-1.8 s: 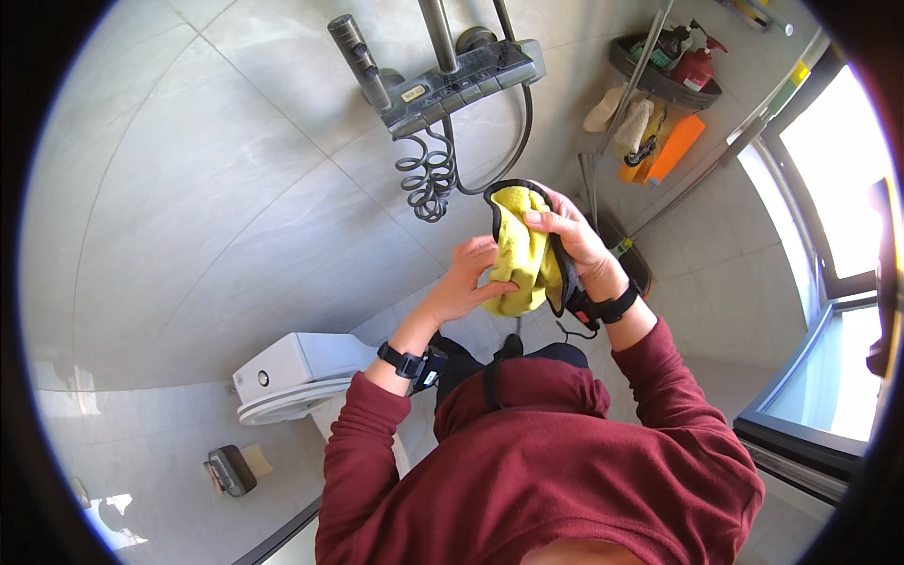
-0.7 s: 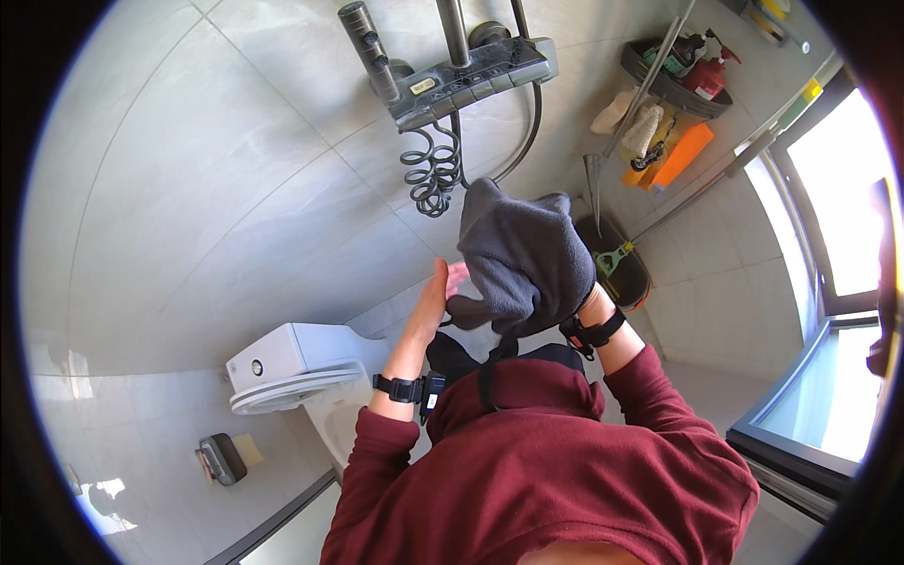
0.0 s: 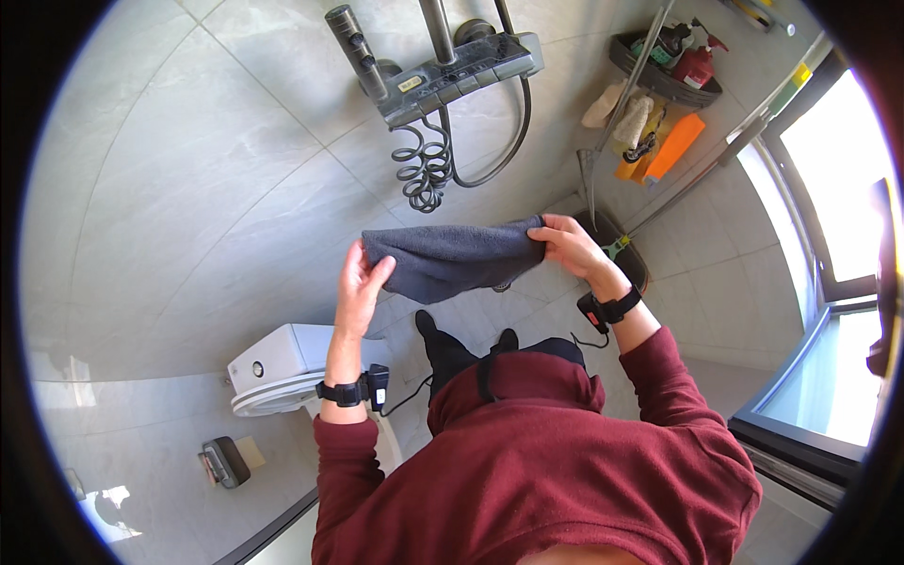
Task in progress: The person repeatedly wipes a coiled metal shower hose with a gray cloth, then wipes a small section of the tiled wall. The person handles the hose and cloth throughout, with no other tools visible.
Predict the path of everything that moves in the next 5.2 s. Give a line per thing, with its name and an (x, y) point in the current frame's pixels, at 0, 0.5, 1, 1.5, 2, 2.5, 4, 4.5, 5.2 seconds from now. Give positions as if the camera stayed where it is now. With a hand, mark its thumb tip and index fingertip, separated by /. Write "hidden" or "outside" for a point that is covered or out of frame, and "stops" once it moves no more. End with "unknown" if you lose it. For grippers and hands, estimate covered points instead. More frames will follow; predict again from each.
gray and yellow cloth: (455, 258) (451, 238) (466, 224) (466, 230) (456, 240) (498, 225) (443, 235) (431, 235) (478, 238)
left hand: (388, 257)/(383, 238) (367, 245)/(365, 225) (382, 236)/(378, 219) (381, 235)/(379, 228) (370, 218)/(377, 223) (498, 317)/(500, 298) (346, 241)/(341, 235) (326, 219)/(326, 220) (458, 279)/(440, 250)
right hand: (535, 225)/(525, 227) (528, 216)/(518, 190) (542, 195)/(539, 181) (548, 182)/(556, 179) (529, 181)/(526, 189) (527, 206)/(511, 200) (546, 206)/(543, 197) (541, 167)/(532, 160) (499, 220)/(493, 211)

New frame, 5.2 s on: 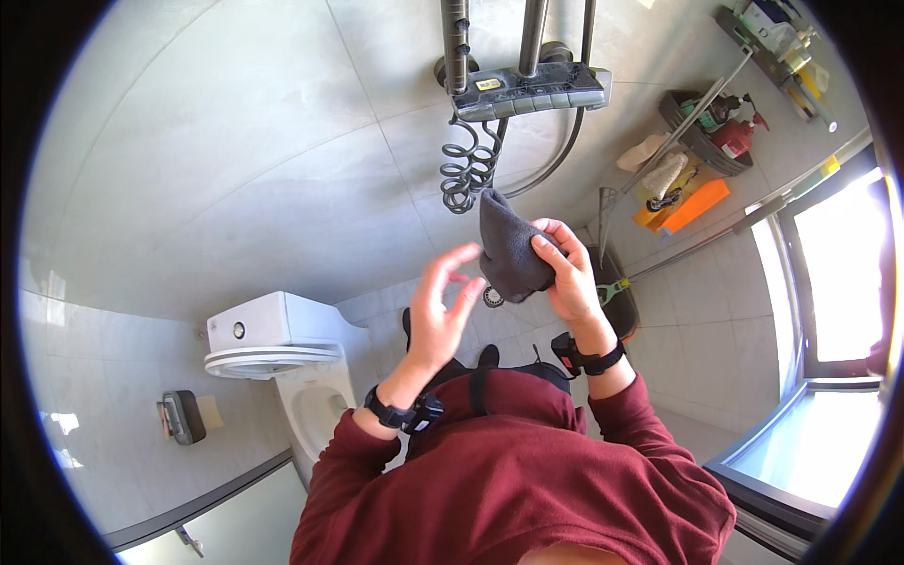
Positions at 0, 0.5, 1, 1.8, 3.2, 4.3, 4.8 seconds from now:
gray and yellow cloth: (511, 250) (511, 268) (516, 293) (542, 237) (466, 264) (487, 216) (474, 242)
coiled metal shower hose: (469, 169) (469, 169) (469, 169) (477, 199) (470, 201) (456, 194) (471, 192)
left hand: (484, 285)/(473, 253) (510, 279)/(505, 263) (500, 251)/(506, 237) (442, 212)/(456, 218) (443, 224)/(451, 213) (452, 236)/(459, 242) (456, 257)/(455, 258)
right hand: (536, 238)/(531, 228) (550, 253)/(553, 237) (534, 268)/(509, 266) (547, 233)/(549, 207) (475, 286)/(464, 263) (502, 193)/(486, 187) (464, 229)/(468, 216)

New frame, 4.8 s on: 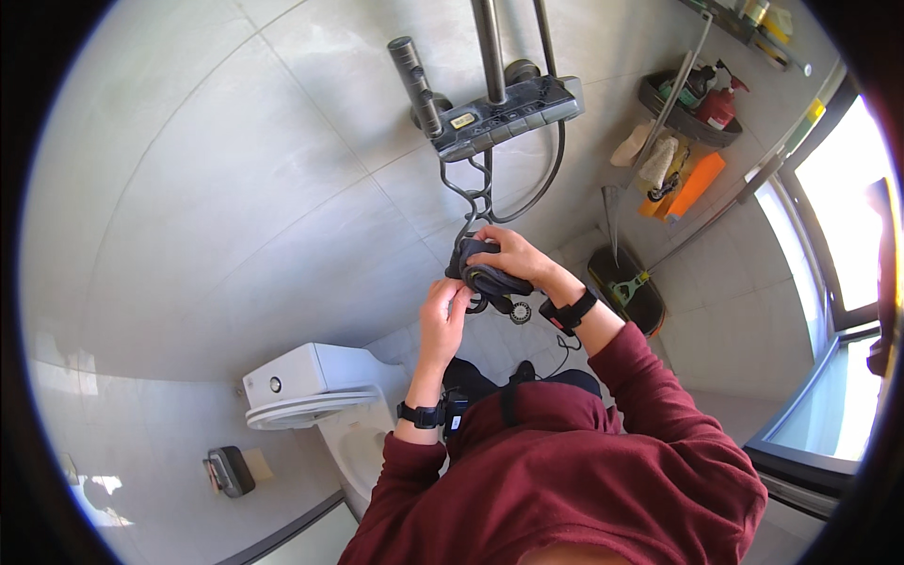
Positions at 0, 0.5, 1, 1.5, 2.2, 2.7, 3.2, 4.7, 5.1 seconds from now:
gray and yellow cloth: (483, 271) (468, 254) (478, 261) (503, 323) (539, 301) (559, 303) (555, 267) (505, 329) (497, 260)
coiled metal shower hose: (472, 223) (468, 202) (451, 236) (466, 241) (467, 213) (462, 202) (481, 237) (468, 226) (463, 215)
left hand: (468, 289)/(468, 290) (477, 294)/(478, 299) (455, 302)/(456, 304) (448, 271)/(461, 279) (474, 292)/(449, 279) (489, 230)/(439, 210) (461, 262)/(489, 265) (454, 254)/(468, 253) (467, 252)/(483, 246)
right hand: (471, 261)/(474, 246) (461, 231)/(468, 225) (480, 224)/(468, 230) (497, 311)/(492, 293) (565, 281)/(540, 274) (590, 284)/(569, 274) (575, 249)/(569, 232) (513, 313)/(500, 296) (501, 267)/(504, 230)

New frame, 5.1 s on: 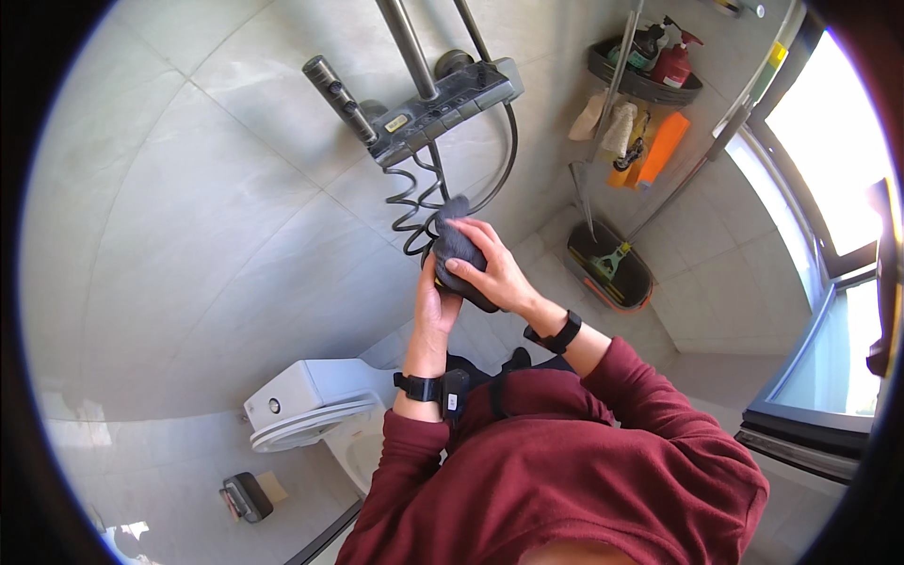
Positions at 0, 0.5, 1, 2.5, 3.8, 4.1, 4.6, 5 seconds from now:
gray and yellow cloth: (456, 254) (474, 277) (467, 265) (496, 261) (424, 268) (439, 309) (519, 286) (526, 269)
coiled metal shower hose: (418, 215) (424, 227) (422, 223) (416, 237) (419, 210) (423, 226) (417, 234) (421, 200)
left hand: (430, 250)/(445, 242) (440, 264)/(438, 253) (450, 270)/(437, 255) (419, 276)/(416, 262) (412, 268)/(435, 245) (402, 263)/(432, 261) (402, 267)/(421, 261) (431, 278)/(421, 269)
right hand: (461, 261)/(459, 224) (469, 259)/(476, 250) (464, 261)/(474, 241) (513, 228)/(483, 226) (434, 290)/(420, 258) (451, 326)/(433, 301) (538, 255)/(509, 257) (558, 265)/(521, 239)

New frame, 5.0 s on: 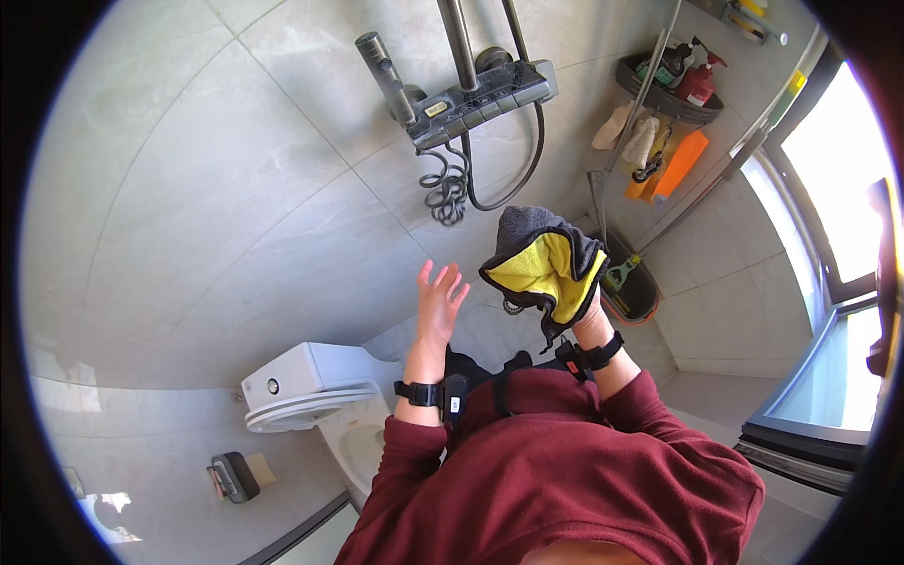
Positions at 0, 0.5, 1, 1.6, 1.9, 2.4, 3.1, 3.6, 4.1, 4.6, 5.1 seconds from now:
gray and yellow cloth: (545, 266) (522, 288) (520, 283) (460, 259) (471, 269) (500, 262) (532, 280) (534, 221) (462, 230) (475, 204) (468, 236)
coiled metal shower hose: (445, 189) (445, 189) (445, 189) (445, 189) (445, 189) (445, 189) (449, 181) (468, 211) (450, 198) (464, 240) (452, 213)
left hand: (449, 267)/(438, 259) (465, 282)/(491, 277) (466, 288)/(475, 271) (405, 264)/(406, 244) (427, 273)/(429, 254) (510, 294)/(504, 260) (469, 181)/(425, 162) (448, 185)/(450, 185) (445, 202)/(455, 203) (440, 198)/(450, 196) (445, 202)/(455, 210)
right hand: (576, 264)/(542, 236) (551, 244)/(510, 247) (565, 236)/(523, 245) (518, 266)/(502, 239) (526, 273)/(516, 243) (518, 267)/(495, 262) (558, 263)/(537, 257) (538, 210)/(532, 193) (482, 249)/(468, 225) (497, 206)/(483, 186) (478, 234)/(474, 219)

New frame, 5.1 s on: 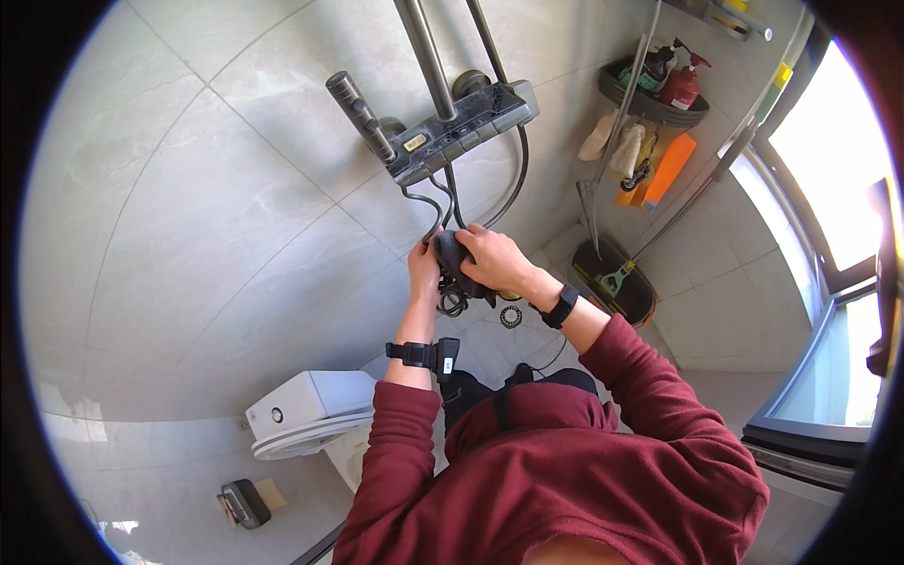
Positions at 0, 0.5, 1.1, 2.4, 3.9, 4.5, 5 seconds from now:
gray and yellow cloth: (458, 263) (511, 265) (462, 284) (474, 319) (513, 323) (492, 345) (505, 333)
coiled metal shower hose: (441, 240) (447, 257) (436, 263) (443, 249) (435, 276) (433, 275) (445, 265)
left hand: (433, 228)/(444, 235) (418, 240)/(451, 237) (423, 248)/(438, 247) (440, 281)/(453, 271) (425, 314)/(446, 315) (405, 304)/(420, 306) (412, 300)/(400, 291)
right hand: (468, 261)/(463, 245) (518, 241)/(507, 233) (471, 290)/(473, 266) (487, 326)/(478, 302) (511, 276)/(499, 279) (474, 305)/(466, 295) (484, 295)/(478, 287)

